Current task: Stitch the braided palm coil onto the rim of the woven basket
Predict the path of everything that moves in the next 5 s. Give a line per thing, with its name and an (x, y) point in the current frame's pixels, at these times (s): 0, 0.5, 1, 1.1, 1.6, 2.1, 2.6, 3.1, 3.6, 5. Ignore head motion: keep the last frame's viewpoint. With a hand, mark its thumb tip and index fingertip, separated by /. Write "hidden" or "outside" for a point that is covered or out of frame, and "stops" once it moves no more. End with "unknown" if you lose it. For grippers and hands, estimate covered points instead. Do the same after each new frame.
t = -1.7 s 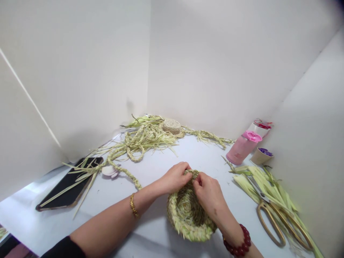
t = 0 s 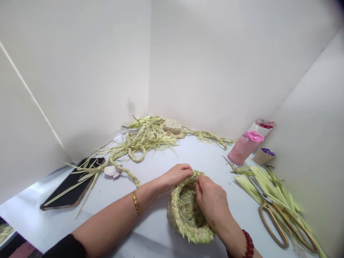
round woven palm basket: (190, 210) (191, 210) (195, 210) (195, 210) (196, 210) (197, 210) (199, 211) (197, 209) (197, 211) (197, 212)
sewing needle with thread: hidden hidden hidden (193, 167) (257, 123) hidden hidden hidden hidden hidden
right hand: (201, 184)/(199, 188) (199, 180)/(199, 185) (193, 167)/(195, 170) (194, 160)/(196, 162) (252, 128)/(251, 127) (198, 170)/(205, 175) (221, 164)/(221, 166) (200, 169)/(197, 170) (222, 160)/(220, 162) (203, 173)/(207, 178)

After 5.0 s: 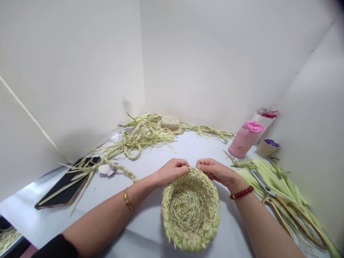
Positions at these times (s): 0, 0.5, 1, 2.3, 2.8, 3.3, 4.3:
round woven palm basket: (190, 209) (190, 209) (190, 209) (186, 201) (186, 193) (185, 196) (183, 197)
left hand: (189, 170)/(188, 175) (191, 168)/(184, 174) (192, 168)/(185, 175) (183, 167)/(177, 172) (184, 162)/(180, 168) stops
right hand: (197, 168)/(202, 173) (206, 156)/(211, 159) (206, 157)/(209, 159) (192, 167)/(201, 173) (203, 159)/(200, 162) (196, 169)/(194, 173) (193, 170)/(190, 174)

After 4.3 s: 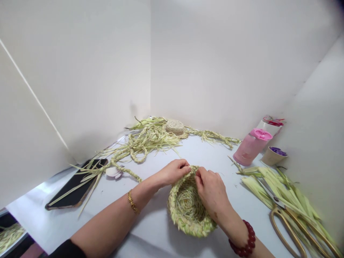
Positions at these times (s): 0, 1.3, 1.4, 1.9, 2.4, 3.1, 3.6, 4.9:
right hand: (200, 176)/(197, 180) (201, 177)/(198, 181) (201, 177)/(198, 181) (194, 166)/(194, 170) (209, 125)/(209, 128) (195, 162)/(196, 166) (217, 155)/(216, 156) (195, 166)/(198, 169)

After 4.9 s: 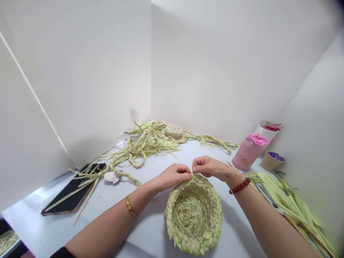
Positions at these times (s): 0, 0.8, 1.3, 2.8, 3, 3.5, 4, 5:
left hand: (191, 178)/(190, 180) (190, 177)/(189, 180) (191, 179)/(188, 181) (193, 178)/(192, 183) (192, 178)/(190, 182) (192, 177)/(189, 182) (195, 179)/(191, 181) (193, 189)/(198, 176)
right hand: (193, 171)/(196, 174) (200, 177)/(200, 178) (205, 175)/(204, 177) (210, 162)/(208, 161) (209, 165)/(208, 165) (198, 178)/(202, 185) (200, 175)/(200, 183) (199, 187)/(197, 188)

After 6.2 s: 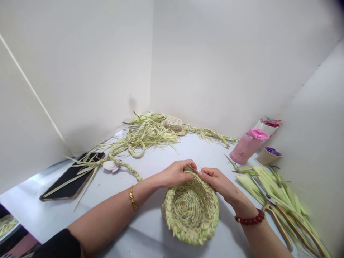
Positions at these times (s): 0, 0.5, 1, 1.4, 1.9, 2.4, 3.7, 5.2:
round woven palm basket: (190, 208) (191, 208) (191, 207) (191, 208) (189, 193) (185, 198) (194, 197) (189, 197)
long braided palm strand: (133, 172) (134, 172) (132, 170) (132, 171) (134, 165) (132, 166) (144, 164) (140, 161)
left hand: (192, 177)/(197, 173) (193, 178)/(194, 176) (190, 172)/(195, 169) (189, 170)/(194, 168) (189, 161)/(185, 167) (187, 173)/(186, 171) (201, 166)/(200, 167) (194, 167)/(194, 170)
right hand: (198, 174)/(205, 184) (197, 174)/(203, 183) (199, 182)/(202, 183) (197, 179)/(202, 181) (200, 172)/(202, 176) (195, 173)/(200, 176) (208, 171)/(211, 178) (204, 176)/(203, 181)

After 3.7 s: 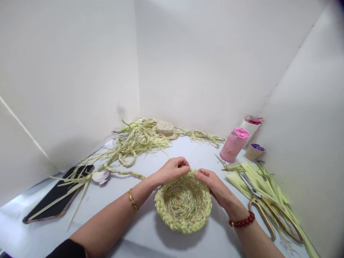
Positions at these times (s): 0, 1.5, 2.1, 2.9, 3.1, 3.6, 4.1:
left hand: (189, 170)/(189, 171) (183, 172)/(183, 174) stops
right hand: (195, 174)/(199, 180) (193, 180)/(192, 185) (193, 180)/(192, 186) (191, 178)/(189, 182) stops

